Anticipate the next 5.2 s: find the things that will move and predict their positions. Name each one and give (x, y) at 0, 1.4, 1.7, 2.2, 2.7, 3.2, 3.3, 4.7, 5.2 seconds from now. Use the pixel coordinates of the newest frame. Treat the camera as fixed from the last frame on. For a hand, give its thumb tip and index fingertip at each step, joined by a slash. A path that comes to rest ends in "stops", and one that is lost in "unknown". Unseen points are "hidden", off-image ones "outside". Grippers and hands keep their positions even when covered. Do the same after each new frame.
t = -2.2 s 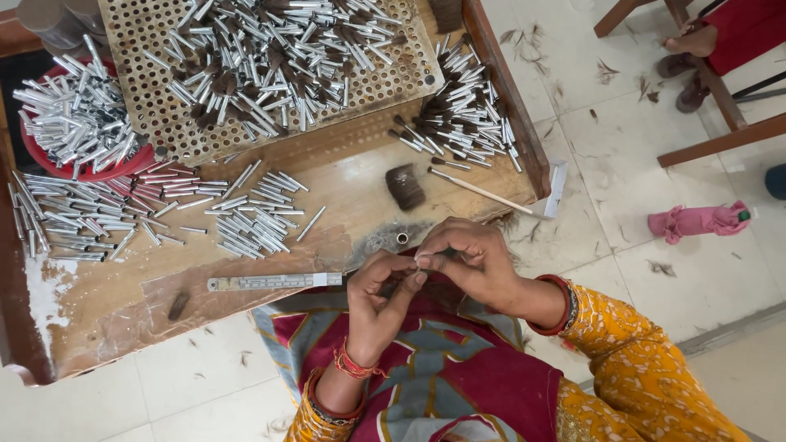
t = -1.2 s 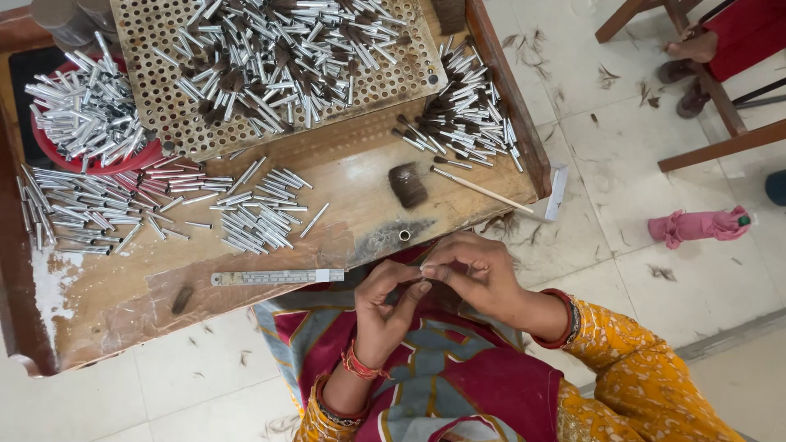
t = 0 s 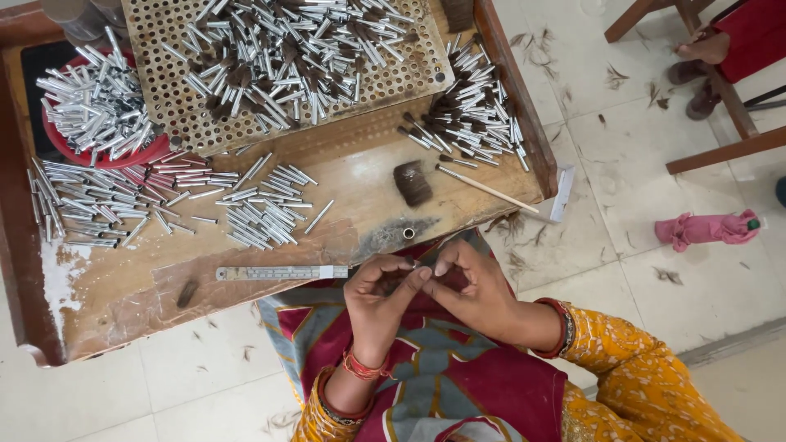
flat bundle of dark brown bristles: (413, 183) (413, 183) (413, 183) (413, 183) (413, 183) (413, 183) (413, 183) (424, 184) (432, 193)
silver ferrule with brown bristle tip: (418, 266) (432, 281) (431, 288) (422, 284) (377, 285) (359, 273) (358, 270) (468, 165) (468, 165)
left hand: (422, 276)/(408, 266) (435, 295)/(431, 287) (435, 297)/(432, 288) (431, 298)/(427, 288) (381, 297)/(376, 288) (321, 273)/(310, 258) (322, 271)/(311, 257) (410, 171)/(407, 155) (425, 238)/(411, 208)
right hand: (427, 283)/(443, 270) (440, 283)/(442, 280) (439, 287)/(440, 283) (433, 282)/(432, 277) (394, 304)/(386, 288) (379, 282)/(368, 270) (379, 280)/(368, 268) (470, 215)/(455, 199) (446, 222)/(433, 188)

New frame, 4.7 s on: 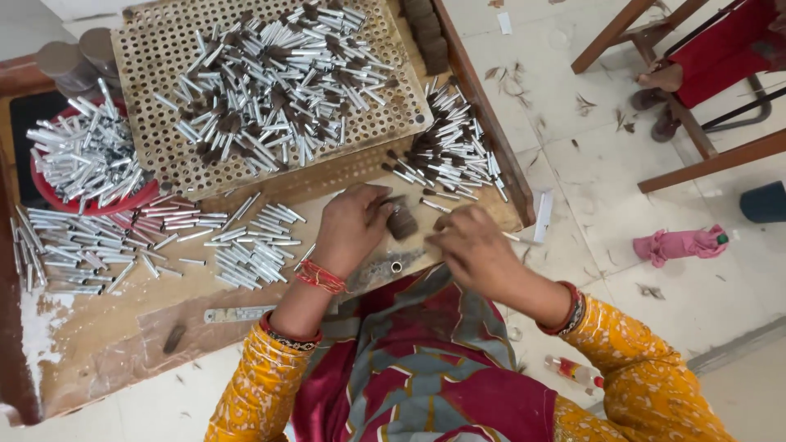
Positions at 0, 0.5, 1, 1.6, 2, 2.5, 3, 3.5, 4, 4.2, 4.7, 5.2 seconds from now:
flat bundle of dark brown bristles: (400, 220) (409, 228) (405, 230) (408, 236) (412, 234) (411, 239) (406, 241) (404, 230) (401, 217) (398, 223) (402, 227) (410, 232)
small brass cylindrical mould: (395, 266) (400, 269) (344, 254) (335, 249) stops
left hand: (386, 208)/(383, 193) (403, 273)/(389, 244) (356, 262)/(350, 247) (385, 259)/(370, 213) (379, 259)/(366, 214) (414, 263)/(391, 221) (416, 250)/(406, 225) (407, 244)/(401, 227) (395, 250)/(385, 227) (382, 254)/(381, 225) (379, 261)/(359, 209) (404, 234)/(402, 209)
right hand: (447, 246)/(432, 232) (424, 255)/(409, 223) (416, 254)/(391, 216) (451, 235)/(418, 188) (447, 236)/(417, 188) (430, 256)/(408, 222) (422, 249)/(422, 235) (437, 244)/(434, 223) (429, 260)/(425, 243) (421, 259)/(409, 237) (454, 242)/(422, 190) (454, 267)/(428, 256)

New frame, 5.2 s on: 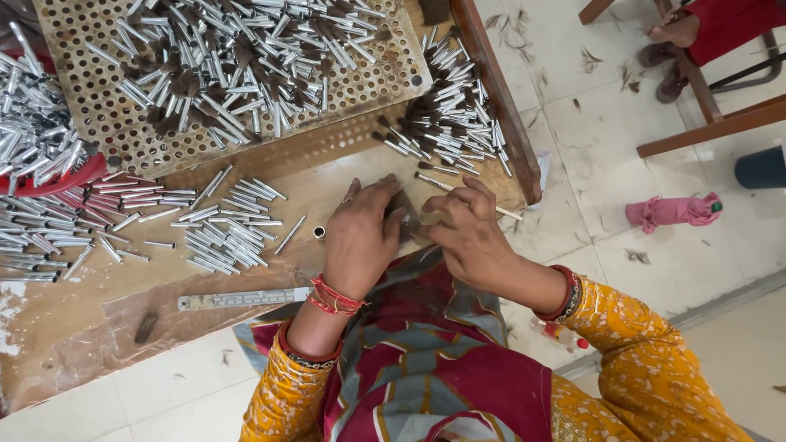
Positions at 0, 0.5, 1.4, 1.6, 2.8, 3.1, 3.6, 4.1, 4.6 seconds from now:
flat bundle of dark brown bristles: (403, 209) (400, 206) (390, 195) stops
small brass cylindrical mould: (318, 232) (318, 232) (318, 232) (318, 232) (318, 232) (317, 234) (383, 265) (385, 270) (387, 273)
small tuft of brown bristles: hidden hidden (409, 240) (413, 242) (407, 279) (409, 268) (398, 262) (393, 268) (392, 271)
left hand: (397, 211)/(394, 183) (405, 227)/(391, 160) (399, 232)/(377, 179) (383, 254)/(369, 228) (398, 283)/(401, 281) (335, 246)/(312, 231) (377, 273)/(370, 255) (382, 278)/(378, 264) (387, 281)/(375, 261)
right hand: (450, 245)/(423, 235) (423, 247)/(419, 237) (431, 251)/(418, 238) (435, 259)/(418, 241) (426, 283)/(416, 275) (421, 269)/(414, 262) (411, 264)/(405, 255) (411, 268)/(400, 257) (407, 291)/(394, 258)

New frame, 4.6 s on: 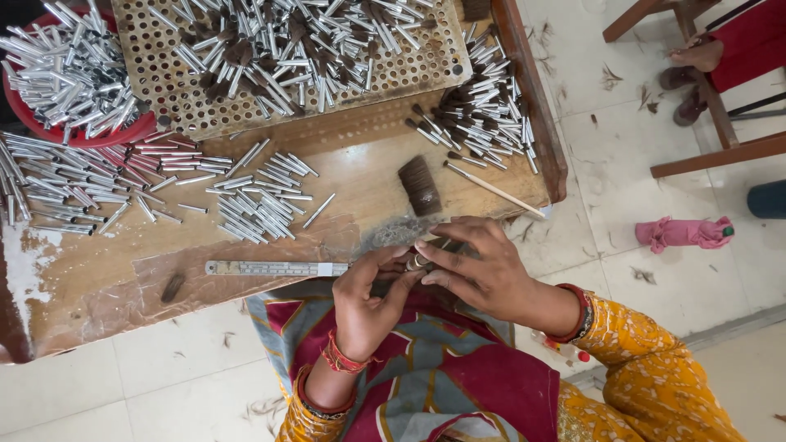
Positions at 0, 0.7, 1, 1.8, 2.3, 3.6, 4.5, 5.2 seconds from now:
small brass cylindrical mould: (418, 259) (418, 255) (413, 240) (406, 237) (410, 240) (406, 237) stops
small tuft of brown bristles: (419, 259) (419, 254) (414, 240) (407, 237) (410, 240) (407, 237) (413, 250) (413, 266)
left hand: (411, 269)/(402, 248) (406, 266)/(391, 232) (324, 231)/(313, 215) (300, 245)/(301, 230) (388, 255)/(376, 240) (402, 249)/(395, 236) (408, 268)/(399, 251) (414, 276)/(421, 275)
right hand: (431, 280)/(423, 246) (424, 269)/(414, 246) (419, 250)/(410, 232) (416, 248)/(409, 228) (416, 249)/(408, 230) (419, 255)/(405, 223) (429, 251)/(421, 245) (436, 272)/(426, 264)

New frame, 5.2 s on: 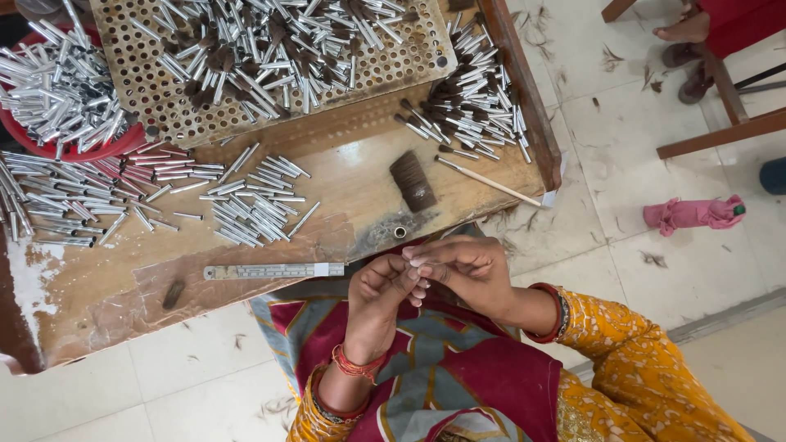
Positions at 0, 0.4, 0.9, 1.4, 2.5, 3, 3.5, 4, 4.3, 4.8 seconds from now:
small tuft of brown bristles: (410, 262) (417, 266) (413, 281) (427, 274) (421, 273) (415, 275) (414, 267) (430, 273) stops
left hand: (412, 271)/(419, 270) (406, 273)/(409, 271) (411, 282)/(412, 277) (286, 214)/(285, 213) (405, 269)/(402, 266) (400, 270)/(398, 266) (398, 264)/(393, 262) (398, 268)/(393, 264) (402, 270)/(394, 262) (404, 270)/(399, 266)
right hand: (433, 266)/(422, 259) (441, 282)/(428, 265) (430, 291)/(419, 277) (439, 277)/(430, 267) (434, 278)/(430, 268) (432, 278)/(425, 269) (429, 273)/(418, 257) (430, 282)/(417, 239) (434, 284)/(423, 257) (434, 284)/(425, 265)

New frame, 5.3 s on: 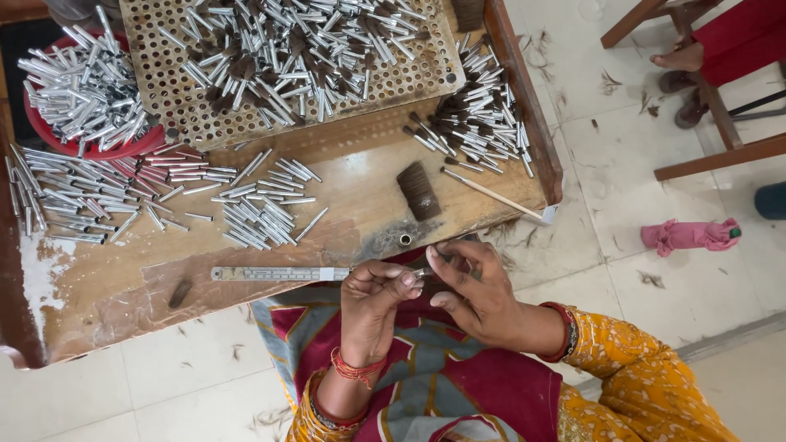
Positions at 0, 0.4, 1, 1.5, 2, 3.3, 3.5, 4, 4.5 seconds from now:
thin wooden stick with metal tip: (493, 194) (493, 194) (466, 259) (459, 265) (491, 199) stops
silver metal ferrule tube: (415, 274) (407, 267) (382, 249) (396, 255) (393, 253) (413, 261) (412, 268) (371, 267) (357, 268)
small tuft of brown bristles: (427, 273) hidden hidden hidden hidden hidden hidden (357, 268) (344, 269)
left hand: (406, 279)/(399, 274) (406, 273)/(403, 261) (383, 254)/(380, 245) (394, 259)/(387, 254) (405, 263)/(398, 251) (414, 275)/(399, 259) (403, 285)/(394, 279) (326, 283)/(321, 267) (323, 284)/(321, 264)
right hand: (430, 295)/(425, 260) (437, 267)/(435, 249) (463, 264)/(445, 248) (454, 271)/(437, 256) (479, 203)/(476, 193) (421, 270)/(419, 258) (417, 280)/(416, 270) (387, 277)/(371, 266) (373, 279)/(357, 268)

